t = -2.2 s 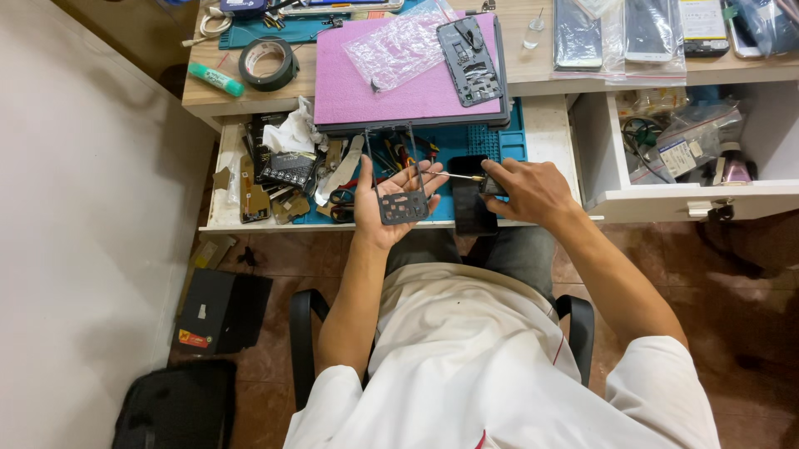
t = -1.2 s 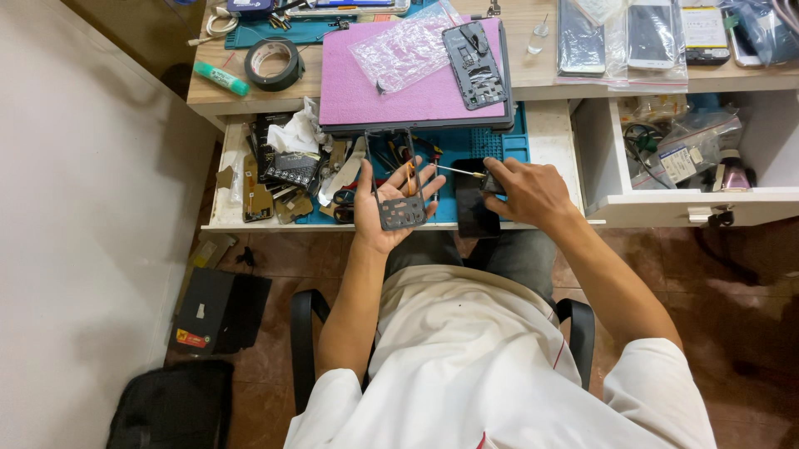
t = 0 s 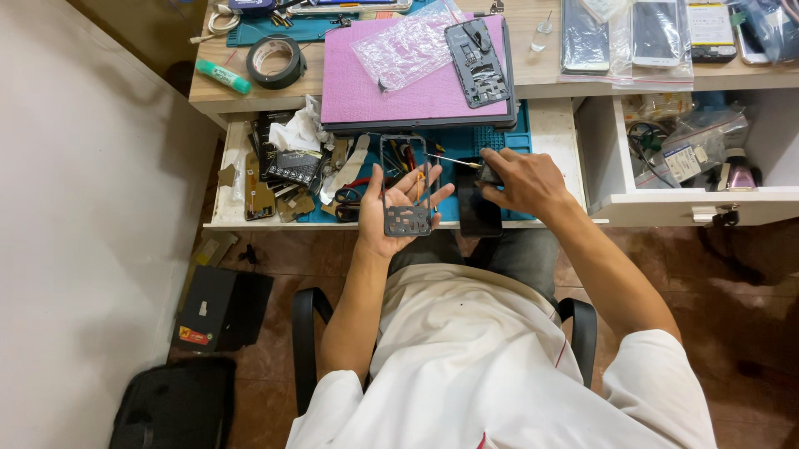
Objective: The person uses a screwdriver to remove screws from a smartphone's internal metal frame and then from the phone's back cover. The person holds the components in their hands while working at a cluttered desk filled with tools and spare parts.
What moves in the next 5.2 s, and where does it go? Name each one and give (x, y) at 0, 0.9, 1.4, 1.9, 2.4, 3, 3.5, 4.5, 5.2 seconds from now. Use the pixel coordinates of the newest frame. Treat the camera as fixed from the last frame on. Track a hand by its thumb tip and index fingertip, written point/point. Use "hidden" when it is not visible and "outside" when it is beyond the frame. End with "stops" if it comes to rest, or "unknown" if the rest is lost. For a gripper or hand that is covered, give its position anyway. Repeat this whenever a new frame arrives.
black electric screwdriver with long thin bit: (491, 173) (492, 174) (492, 175) (492, 182) (489, 183) (490, 182) (486, 194) stops
right hand: (486, 187)/(485, 152) (487, 188)/(486, 154) (487, 188)/(487, 155) (487, 195)/(485, 162) (484, 198)/(482, 162) (485, 196)/(483, 163) (481, 206)/(480, 173) (482, 201)/(480, 165) (483, 202)/(481, 165)

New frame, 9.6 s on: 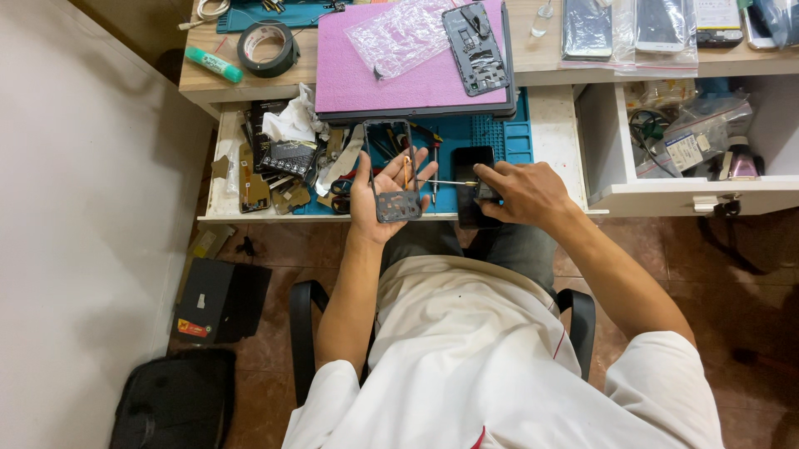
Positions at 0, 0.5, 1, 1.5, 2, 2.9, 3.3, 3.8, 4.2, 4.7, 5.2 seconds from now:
dark gray phone midframe: (392, 172) (388, 170) (387, 166) (410, 154) (440, 131) (467, 143) (466, 144) (489, 132) (500, 129) (488, 133) (469, 158)
black electric screwdriver with long thin bit: (487, 190) (486, 192) (473, 197) (474, 173) (496, 137) (518, 164) (516, 167) (542, 160) (561, 138) (565, 149) (543, 167)
left hand: (361, 152)/(415, 148) (356, 151)/(409, 146) (376, 157)/(392, 137) (389, 161)/(397, 138) (436, 139)/(418, 88) (434, 157)/(433, 163) (425, 162)/(430, 169) (396, 142)/(394, 139) (421, 181)/(419, 176) (399, 123)/(414, 112) (414, 145)/(415, 140)
right hand: (485, 203)/(477, 169) (481, 206)/(476, 170) (462, 203)/(461, 171) (450, 168)/(456, 142) (500, 153)/(484, 114) (528, 169)/(502, 139) (529, 174)/(503, 144) (550, 167)/(529, 126) (551, 154)/(542, 109) (541, 151)/(552, 118) (519, 167)/(525, 138)

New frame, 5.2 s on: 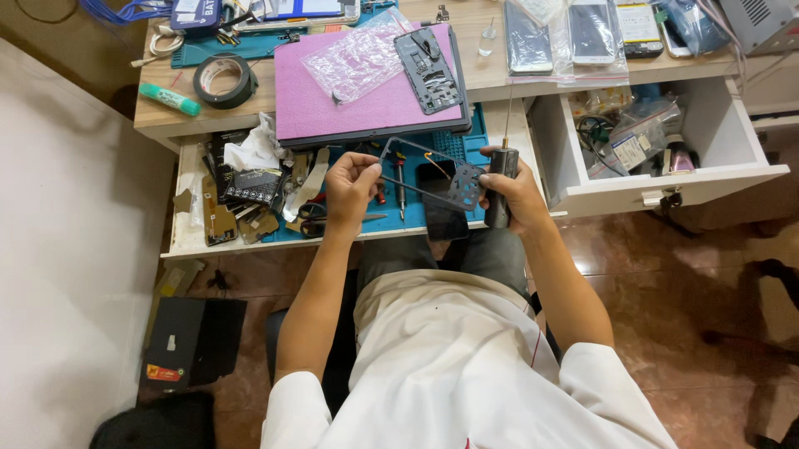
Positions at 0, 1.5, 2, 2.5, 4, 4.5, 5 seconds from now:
dark gray phone midframe: (432, 175) (353, 177) (351, 177) (351, 177) (345, 179) (348, 177) (355, 173)
black electric screwdriver with long thin bit: (502, 178) (472, 213) (468, 216) (467, 214) (464, 220) (466, 218) (467, 209)
left hand: (378, 166)/(379, 161) (321, 169)/(354, 147) (322, 170)/(352, 148) (323, 170)/(354, 147) (320, 172)/(347, 149) (322, 170)/(351, 149) (326, 159)/(364, 146)
right hand: (480, 180)/(482, 152) (466, 227)/(464, 191) (463, 230)/(462, 194) (464, 228)/(461, 193) (462, 234)/(457, 197) (465, 229)/(457, 195) (469, 216)/(450, 184)

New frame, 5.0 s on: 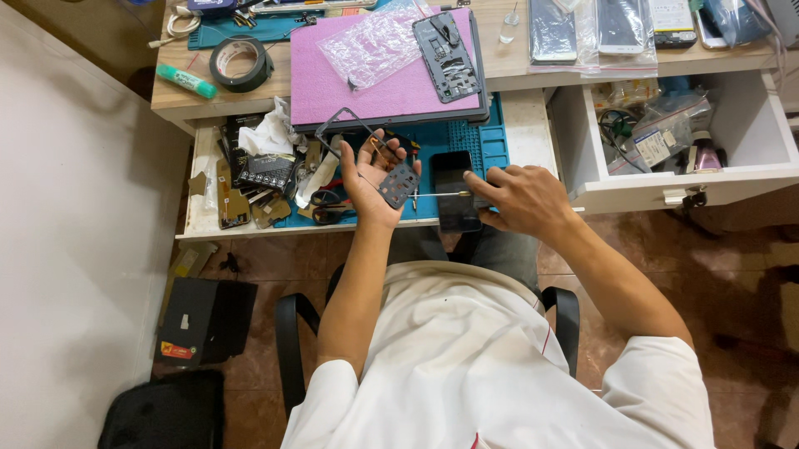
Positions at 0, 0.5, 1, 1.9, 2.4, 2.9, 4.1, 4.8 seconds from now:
black electric screwdriver with long thin bit: (482, 200) (486, 197) (476, 204) (473, 204) (468, 210) (463, 211) (462, 213) (463, 219)
left hand: (341, 145)/(379, 133) (347, 139)/(391, 132) (350, 139)/(394, 131) (329, 156)/(366, 136) (320, 165)/(363, 134) (321, 171)/(366, 133) (329, 168)/(376, 134) (319, 173)/(363, 139)
right hand: (484, 207)/(466, 174) (484, 203)/(468, 175) (476, 209)/(458, 181) (471, 213)/(460, 184) (467, 219)/(454, 187) (458, 221)/(447, 188) (460, 225)/(444, 187) (463, 236)/(449, 193)

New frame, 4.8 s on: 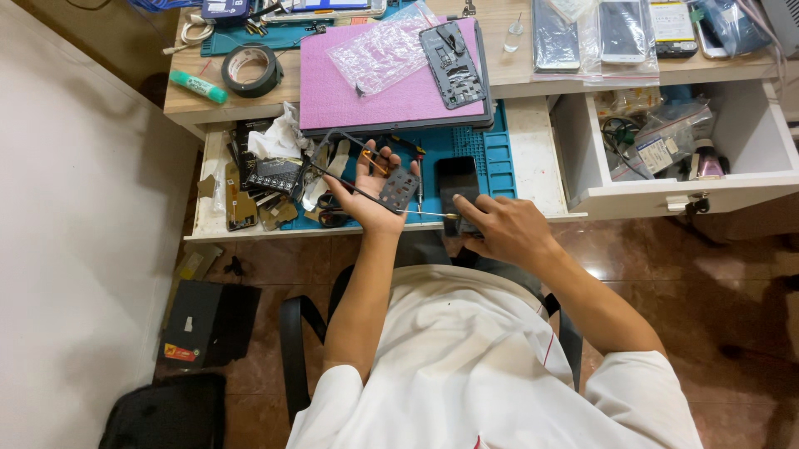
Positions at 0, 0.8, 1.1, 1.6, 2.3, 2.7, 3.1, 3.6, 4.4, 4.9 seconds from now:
dark gray phone midframe: (366, 172) (360, 176) (364, 177) (364, 177) (381, 180) (387, 183) (394, 187) (398, 188) (401, 191) (403, 192)
black electric screwdriver with long thin bit: (467, 223) (481, 206) (480, 206) (473, 204) (469, 199) (464, 193) (461, 190) (457, 187) (453, 181) (453, 180)
left hand: (326, 177)/(369, 143) (323, 181)/(365, 148) (326, 181)/(367, 148) (327, 182)/(368, 150) (340, 180)/(384, 152) (349, 183)/(393, 157) (356, 185)/(401, 162) (356, 185)/(407, 164) (364, 186)/(417, 166) (366, 186)/(420, 167)
right hand: (467, 240)/(454, 197) (476, 218)/(473, 181) (473, 218)/(473, 180) (468, 217)/(469, 177) (464, 211)/(465, 173) (460, 205)/(459, 168) (455, 203)/(457, 165) (457, 202)/(452, 160) (450, 193)/(453, 153) (450, 190)/(454, 152)

